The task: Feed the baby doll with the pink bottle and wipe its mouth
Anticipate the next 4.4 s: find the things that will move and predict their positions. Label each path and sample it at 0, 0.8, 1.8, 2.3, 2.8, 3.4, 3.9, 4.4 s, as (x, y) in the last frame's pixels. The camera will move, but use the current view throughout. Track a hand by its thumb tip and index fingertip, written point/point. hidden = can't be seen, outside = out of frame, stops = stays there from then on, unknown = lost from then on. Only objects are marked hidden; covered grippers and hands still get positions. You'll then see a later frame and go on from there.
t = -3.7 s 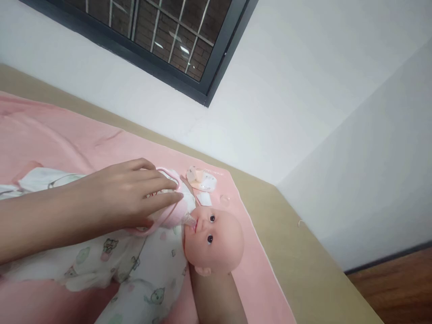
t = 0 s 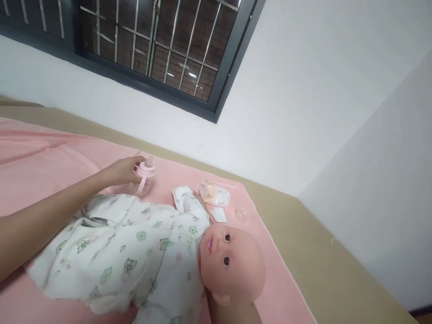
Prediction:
baby doll in printed pajamas: (138, 248) (135, 245) (146, 255) (149, 264) (155, 269) (151, 257) stops
left hand: (148, 177)/(147, 168) (137, 177)/(140, 154) unknown
right hand: (239, 306)/(251, 319) (173, 236)/(181, 237) (209, 286)/(211, 295) unknown

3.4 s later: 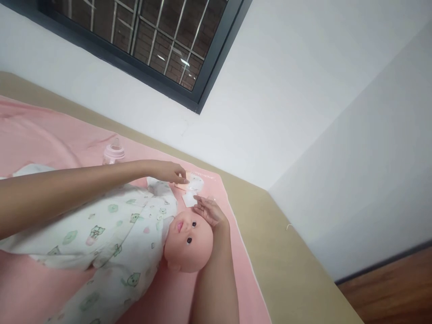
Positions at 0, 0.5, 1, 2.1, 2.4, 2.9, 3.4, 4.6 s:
folded white tissue: (190, 200) (189, 191) (178, 188) (171, 222) (172, 221) (174, 221) (175, 227) (170, 223)
left hand: (189, 184)/(184, 184) (190, 193)/(195, 183) (185, 195)/(181, 195) (165, 216)/(169, 225) (169, 213)/(172, 222) (166, 212)/(176, 221) (163, 218)/(179, 229) (162, 214)/(179, 225)
right hand: (200, 199)/(196, 197) (213, 200)/(198, 189) (207, 191)/(199, 187) (200, 192)/(195, 188) stops

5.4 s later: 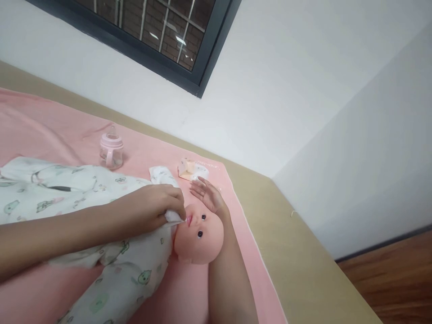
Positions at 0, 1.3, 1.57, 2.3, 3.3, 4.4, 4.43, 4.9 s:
folded white tissue: (173, 218) (182, 222) (181, 220) (177, 216) (177, 214) (180, 216) (181, 216) (183, 222)
left hand: (158, 211)/(181, 223) (169, 213)/(191, 226) (170, 210)/(191, 223) (168, 208)/(187, 219) (164, 207)/(181, 218) (170, 206)/(188, 218) (170, 207)/(188, 219) (172, 212)/(190, 223)

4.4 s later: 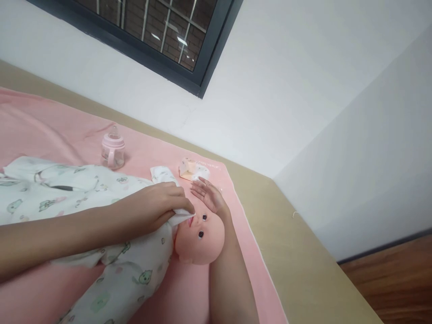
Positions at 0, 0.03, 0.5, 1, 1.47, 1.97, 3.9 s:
pink baby bottle: (113, 149) (113, 149) (113, 149) (113, 149) (113, 149) (113, 149) (132, 139)
folded white tissue: (181, 216) (182, 216) (183, 222) (182, 212) (167, 183) (185, 169) (190, 187)
left hand: (171, 206)/(189, 218) (171, 207)/(189, 219) (173, 212)/(191, 223) (175, 202)/(191, 208) (178, 176)/(164, 184) (168, 154)/(169, 157) (137, 142)/(142, 129)
right hand: (204, 183)/(199, 178) (204, 183)/(199, 178) (204, 183)/(199, 178) (204, 182)/(199, 178) (211, 178)/(204, 177) (197, 174)/(192, 183) (227, 168)/(235, 163)

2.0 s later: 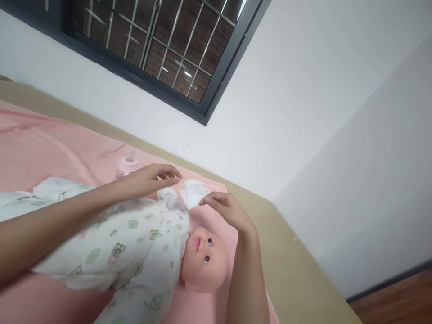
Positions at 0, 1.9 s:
pink baby bottle: (127, 166) (149, 165)
folded white tissue: (194, 193) (194, 208)
left hand: (182, 180)/(180, 182) (153, 167)/(157, 155)
right hand: (205, 198)/(200, 206) (230, 191)/(236, 186)

